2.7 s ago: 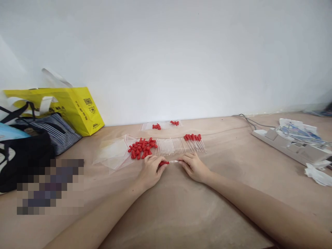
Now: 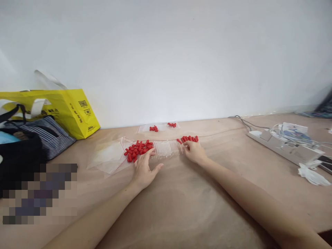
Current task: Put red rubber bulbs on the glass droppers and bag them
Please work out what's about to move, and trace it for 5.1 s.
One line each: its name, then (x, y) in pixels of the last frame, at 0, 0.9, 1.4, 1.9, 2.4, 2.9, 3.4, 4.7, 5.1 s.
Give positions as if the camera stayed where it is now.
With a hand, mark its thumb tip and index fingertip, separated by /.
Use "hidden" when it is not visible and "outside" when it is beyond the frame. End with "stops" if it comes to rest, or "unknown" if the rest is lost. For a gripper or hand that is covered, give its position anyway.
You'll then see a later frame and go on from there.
red rubber bulb: hidden hidden hidden (161, 172) (159, 170) (158, 167) (159, 169) (162, 173) (181, 140)
glass dropper tube: hidden hidden hidden hidden (173, 162) (168, 166) (168, 168) (170, 172) (185, 144)
left hand: (160, 164)/(156, 149) (148, 150)/(148, 148) (155, 149)/(156, 151) (157, 177)/(162, 178) (160, 171)/(163, 170) (160, 169)/(162, 169) (162, 168)/(164, 169) (164, 174)/(166, 174) (153, 164)/(150, 157)
right hand: (185, 147)/(183, 147) (183, 145)/(183, 145) (180, 145)/(182, 146) (179, 143)/(180, 147) (183, 165)/(175, 164) (175, 169)/(171, 169) (176, 169)/(170, 170) (173, 173)/(171, 173) (187, 145)/(184, 143)

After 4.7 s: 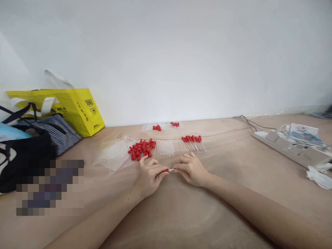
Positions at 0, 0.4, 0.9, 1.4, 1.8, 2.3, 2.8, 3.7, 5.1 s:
red rubber bulb: (164, 171) (184, 139) (181, 139) (181, 139) (181, 139) (181, 139) (181, 139) (181, 139) hidden
glass dropper tube: (172, 170) (188, 143) hidden hidden hidden (187, 147) (187, 147) (187, 147) hidden
red rubber bulb: hidden hidden hidden hidden (163, 168) (162, 168) (162, 165) (162, 172) (179, 140)
glass dropper tube: hidden hidden hidden hidden (181, 144) (175, 163) (171, 165) (170, 171) hidden
left hand: (167, 172)/(169, 172) (155, 162)/(153, 155) (149, 157)/(147, 155) (150, 149)/(147, 151) (158, 167)/(157, 167) (164, 168)/(165, 169) (164, 166)/(166, 166) (168, 171)/(167, 174) (151, 157)/(149, 155)
right hand: (175, 171)/(173, 172) (189, 144)/(187, 142) (183, 143)/(183, 145) (181, 145)/(182, 145) (183, 147)/(183, 148) (181, 166)/(176, 166) (177, 168)/(172, 168) (177, 171)/(170, 173) (180, 145)/(181, 147)

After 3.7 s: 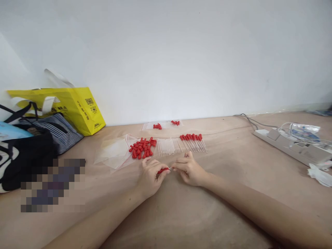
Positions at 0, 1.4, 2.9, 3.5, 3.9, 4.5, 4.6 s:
red rubber bulb: (163, 170) (180, 139) stops
glass dropper tube: (171, 169) hidden (185, 145) stops
red rubber bulb: hidden hidden (162, 162) (162, 161) (161, 165) (163, 168) (164, 169)
left hand: (169, 169)/(168, 172) (152, 155)/(149, 153) (164, 164)/(164, 163) (164, 162)/(166, 162) (166, 165)/(167, 166) (168, 167)/(168, 169) (168, 168)/(168, 169)
right hand: (178, 169)/(171, 171) (181, 143)/(182, 145) (180, 164)/(176, 165) (180, 164)/(176, 165) (179, 164)/(177, 167) (178, 165)/(174, 168) (178, 166)/(174, 168)

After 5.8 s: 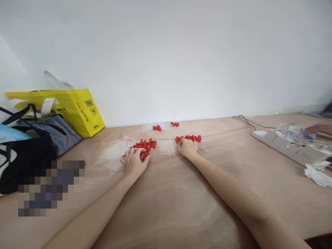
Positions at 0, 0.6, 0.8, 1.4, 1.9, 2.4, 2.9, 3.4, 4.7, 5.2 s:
red rubber bulb: hidden hidden hidden hidden (154, 143) (161, 168) (162, 164) (162, 168) (162, 173) (164, 165)
glass dropper tube: hidden hidden hidden (185, 153) (181, 152) (175, 160) (172, 163) (170, 167) (170, 171) (172, 163)
left hand: (149, 156)/(145, 152) (148, 143)/(144, 144) (151, 138)/(147, 139) (154, 139)/(152, 140) (156, 148)/(157, 141) (163, 170)/(164, 164) (164, 166)/(167, 164) (166, 168)/(166, 169) (168, 172)/(167, 173) (164, 166)/(164, 159)
right hand: (181, 144)/(181, 144) (178, 146)/(180, 146) (177, 144)/(179, 147) (187, 155)/(189, 157) (186, 156)/(182, 155) (182, 163)/(178, 163) (178, 166)/(173, 165) (183, 168)/(172, 168) (175, 170)/(172, 173) (175, 162)/(173, 164)

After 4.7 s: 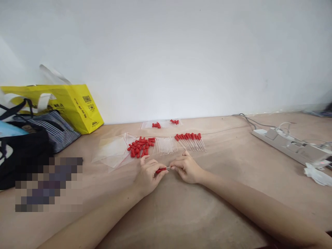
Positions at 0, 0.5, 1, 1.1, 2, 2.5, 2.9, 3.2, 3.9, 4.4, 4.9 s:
red rubber bulb: (161, 170) (163, 162) (178, 137) (178, 137) hidden hidden hidden hidden hidden hidden hidden
glass dropper tube: (169, 168) (171, 160) (183, 141) (183, 141) hidden hidden hidden hidden hidden hidden hidden
red rubber bulb: hidden hidden hidden hidden hidden hidden (163, 171) (163, 172) (161, 162) (161, 165) (162, 170)
glass dropper tube: hidden hidden hidden hidden hidden (177, 139) (182, 150) (176, 158) (170, 162) (170, 166) (171, 168)
left hand: (167, 170)/(166, 171) (163, 163)/(163, 156) (155, 159)/(154, 157) (152, 157)/(151, 156) (152, 143)/(153, 144) (155, 147)/(155, 148) (159, 172)/(161, 171) (166, 174)/(168, 169) (163, 163)/(163, 166) (163, 166)/(165, 167) (166, 169)/(167, 171)
right hand: (174, 167)/(170, 170) (174, 159)/(172, 162) (184, 140)/(185, 142) (184, 140)/(185, 142) (175, 143)/(177, 142) (180, 143)/(180, 145) (189, 155)/(184, 154) (184, 161)/(179, 160) (177, 167)/(174, 167) (177, 169)/(172, 169) (177, 168)/(173, 171)

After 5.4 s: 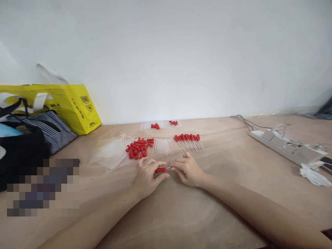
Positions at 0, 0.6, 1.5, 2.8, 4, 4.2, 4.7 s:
red rubber bulb: (161, 169) (167, 157) (177, 139) hidden hidden hidden hidden
glass dropper tube: (169, 168) (175, 159) (181, 143) hidden hidden hidden hidden
glass dropper tube: hidden hidden hidden (174, 142) (168, 166) (169, 167) (169, 170)
left hand: (167, 173)/(167, 168) (160, 167)/(159, 157) (152, 162)/(151, 161) (156, 168)/(154, 169) (162, 166)/(163, 168) (162, 168)/(163, 169) (164, 171)/(165, 173)
right hand: (174, 168)/(171, 170) (178, 160)/(176, 161) (180, 140)/(184, 141) (179, 147)/(178, 148) (177, 168)/(172, 169) (181, 167)/(173, 168) (174, 169)/(172, 172)

